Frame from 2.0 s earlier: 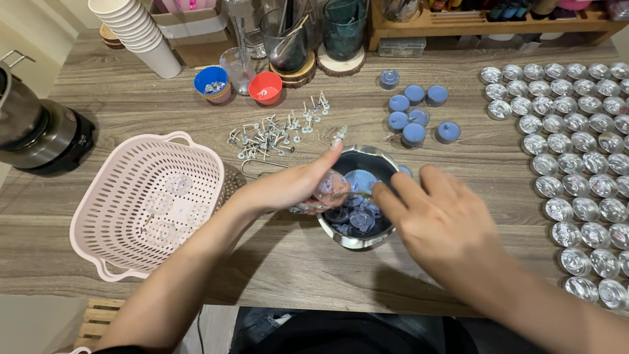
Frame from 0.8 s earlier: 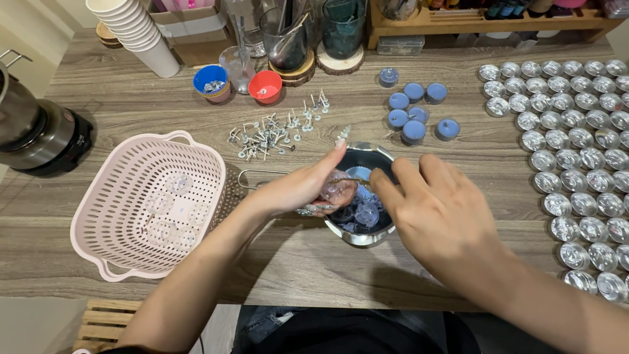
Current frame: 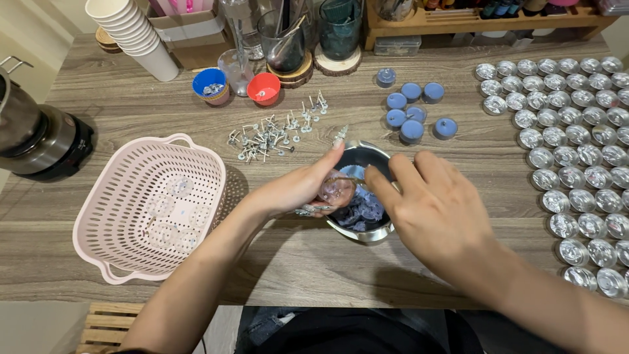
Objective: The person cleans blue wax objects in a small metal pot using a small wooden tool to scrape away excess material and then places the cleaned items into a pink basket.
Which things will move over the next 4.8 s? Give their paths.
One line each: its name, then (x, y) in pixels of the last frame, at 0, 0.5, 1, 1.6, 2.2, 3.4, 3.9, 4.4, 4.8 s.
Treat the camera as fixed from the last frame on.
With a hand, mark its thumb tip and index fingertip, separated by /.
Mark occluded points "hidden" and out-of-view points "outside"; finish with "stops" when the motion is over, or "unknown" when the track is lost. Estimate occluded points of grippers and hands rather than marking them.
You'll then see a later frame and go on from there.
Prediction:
thin yellow-tipped scraping tool: (356, 181) (359, 183) (363, 188) (361, 187) (369, 182) (361, 180) (364, 185) (361, 180) (357, 183)
clear plastic tealight cup: (335, 188) (335, 185) (335, 185) (334, 184) (335, 172) (337, 179) (338, 182) stops
left hand: (339, 142)/(331, 202) (336, 141)/(332, 201) (335, 143)/(332, 201) (332, 142)/(333, 201) (312, 132)/(342, 182) (315, 134)/(349, 191) (325, 139)/(349, 192) (352, 155)/(334, 200) (357, 157)/(335, 200)
right hand: (399, 199)/(372, 166) (404, 202)/(378, 164) (399, 210)/(381, 172) (397, 213)/(380, 175) (386, 204)/(378, 170) (402, 199)/(375, 156) (404, 209)/(385, 167) (406, 199)/(376, 156) (401, 198)/(373, 158)

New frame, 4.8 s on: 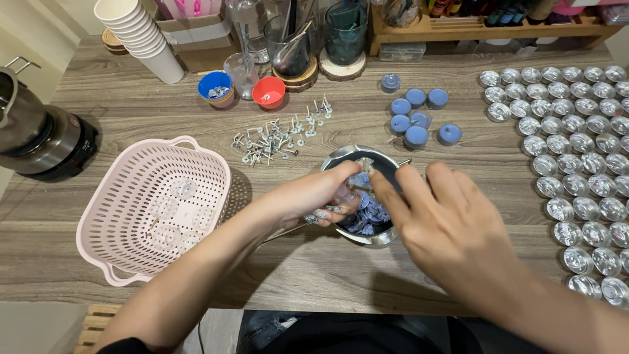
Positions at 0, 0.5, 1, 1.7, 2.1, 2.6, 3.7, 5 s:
thin yellow-tipped scraping tool: (365, 190) (364, 189) (377, 183) (383, 182) (385, 183) (379, 188) (382, 188) (394, 197)
clear plastic tealight cup: (346, 192) (343, 192) (351, 185) (361, 179) (363, 174) (359, 178) (366, 178) (187, 180)
left hand: (363, 163)/(341, 206) (362, 163)/(336, 206) (363, 157)/(339, 195) (357, 146)/(358, 186) (351, 140)/(359, 182) (342, 143)/(363, 180) (366, 163)/(351, 189) (214, 171)/(211, 172)
right hand: (409, 205)/(380, 165) (403, 204)/(379, 165) (416, 207)/(391, 162) (415, 207)/(400, 171) (406, 210)/(399, 177) (390, 204)/(389, 194) (418, 210)/(396, 172) (398, 217)/(413, 197)

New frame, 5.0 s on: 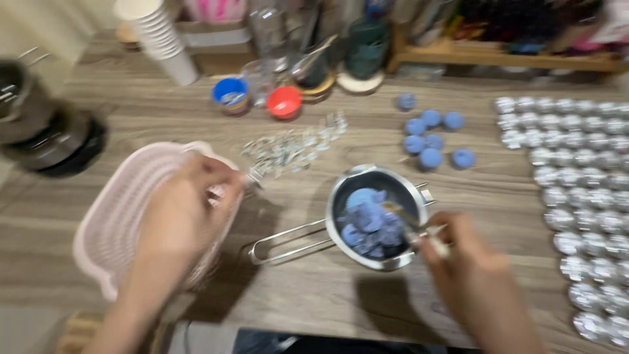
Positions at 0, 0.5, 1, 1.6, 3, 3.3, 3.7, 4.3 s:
thin yellow-tipped scraping tool: (413, 225) (428, 219) (419, 228) (415, 221) (400, 215) (401, 212) (412, 232) (417, 236)
clear plastic tealight cup: (216, 193) (209, 220) stops
blue tealight candle in clear cup: (429, 157) (429, 157) (452, 150) (361, 174) (393, 187) (395, 187) (386, 203) hidden
left hand: (240, 184)/(235, 184) (435, 169)/(448, 136) (455, 168)/(461, 130) (359, 157)/(376, 154) (391, 180)/(409, 177) (390, 180)/(407, 178) (405, 203)/(402, 190) (407, 202)/(401, 212)
right hand: (416, 246)/(431, 227) (439, 230)/(443, 228) (433, 241)/(443, 236) (426, 242)/(423, 254) (399, 227)/(395, 250) (405, 225)/(401, 246) (418, 245)/(420, 252) (429, 259)/(428, 249)

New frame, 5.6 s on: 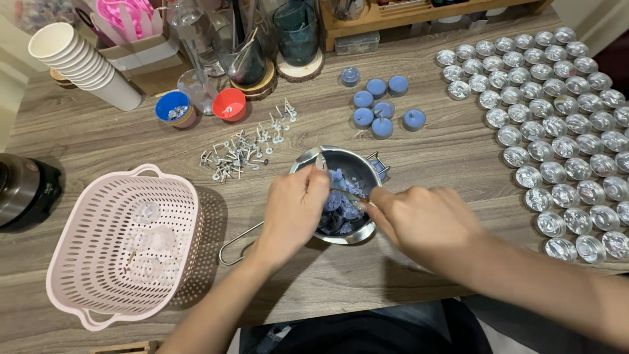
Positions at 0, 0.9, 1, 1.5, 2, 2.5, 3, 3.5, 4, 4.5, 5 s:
thin yellow-tipped scraping tool: (356, 198) (346, 196) (347, 197) (338, 206) (340, 199) (345, 201) (369, 202) (335, 198) (345, 201) (333, 206) (343, 198)
blue tealight candle in clear cup: hidden (317, 184) (317, 180) (318, 190) (318, 186) (319, 188) (299, 189) (315, 193) (318, 188) (321, 190) (328, 187)
left hand: (320, 166)/(318, 190) (309, 159)/(321, 204) (296, 159)/(324, 183) (306, 162)/(325, 189) (315, 159)/(327, 194) (304, 160)/(324, 183) (284, 158)/(307, 183) (298, 159)/(326, 191) (307, 159)/(348, 179) (306, 161)/(341, 184) (318, 166)/(346, 180)
right hand: (365, 209)/(377, 205) (365, 212)/(375, 196) (367, 217)/(371, 206) (353, 220)/(361, 231) (370, 221)/(371, 210) (361, 217)/(367, 219) (372, 216)/(383, 234) (352, 220)/(357, 218) (350, 215)/(354, 224) (339, 214)/(348, 234) (348, 199)/(356, 228)

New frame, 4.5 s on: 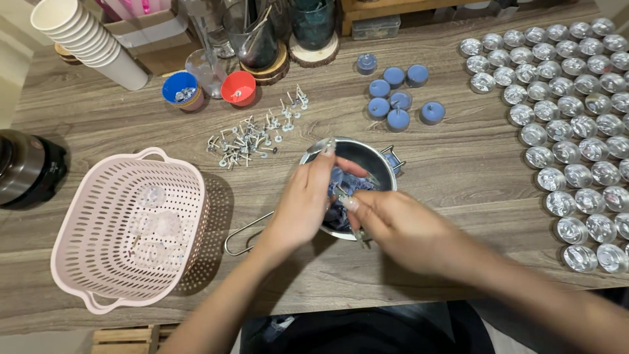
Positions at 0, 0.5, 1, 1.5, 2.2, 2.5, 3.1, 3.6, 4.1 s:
thin yellow-tipped scraping tool: (346, 199) (357, 191) (353, 175) (345, 186) (333, 186) (340, 185) (345, 187) (356, 187) (358, 184)
blue tealight candle in clear cup: (334, 181) (342, 179) (317, 157) (322, 169) (314, 173) (319, 176) (321, 179) (330, 181) (331, 180)
left hand: (320, 150)/(355, 176) (334, 156)/(362, 172) (297, 132)/(331, 150) (312, 142)/(323, 170) (305, 140)/(327, 178) (312, 145)/(325, 180) (315, 147)/(326, 182) (326, 153)/(336, 185) (335, 151)/(335, 189)
right hand: (352, 208)/(360, 228) (363, 192)/(370, 223) (361, 192)/(372, 185) (357, 206)/(362, 215) (347, 202)/(360, 229) (350, 199)/(368, 219) (359, 202)/(373, 219) (370, 206)/(373, 198) (412, 210)/(394, 194)

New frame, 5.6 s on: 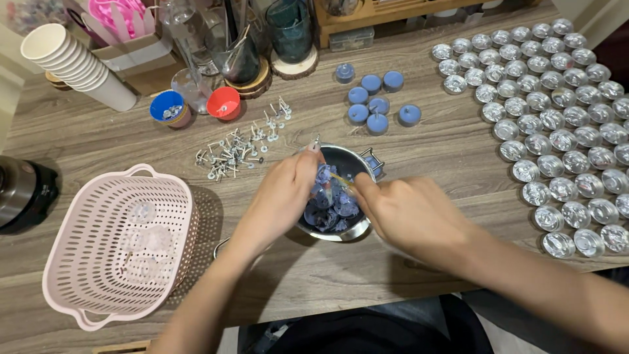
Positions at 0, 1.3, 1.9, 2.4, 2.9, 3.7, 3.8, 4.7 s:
thin yellow-tipped scraping tool: (344, 182) (359, 199) (349, 195) (351, 190) (352, 191) (353, 202) (350, 201) (345, 207)
blue tealight candle in clear cup: (321, 179) (287, 181) (262, 183) (275, 197) hidden hidden hidden hidden
left hand: (307, 146)/(319, 167) (295, 147)/(299, 194) (240, 148)/(284, 194) (275, 187)/(278, 174) (319, 189)/(292, 167) (324, 197)/(308, 189) (321, 195)/(306, 185) (318, 198)/(303, 189)
right hand: (356, 199)/(366, 193) (370, 210)/(385, 208) (356, 206)/(367, 204) (361, 204)/(368, 200) (364, 205)/(372, 202) (360, 214)/(373, 217) (357, 213)/(370, 219) (346, 216)/(353, 229)

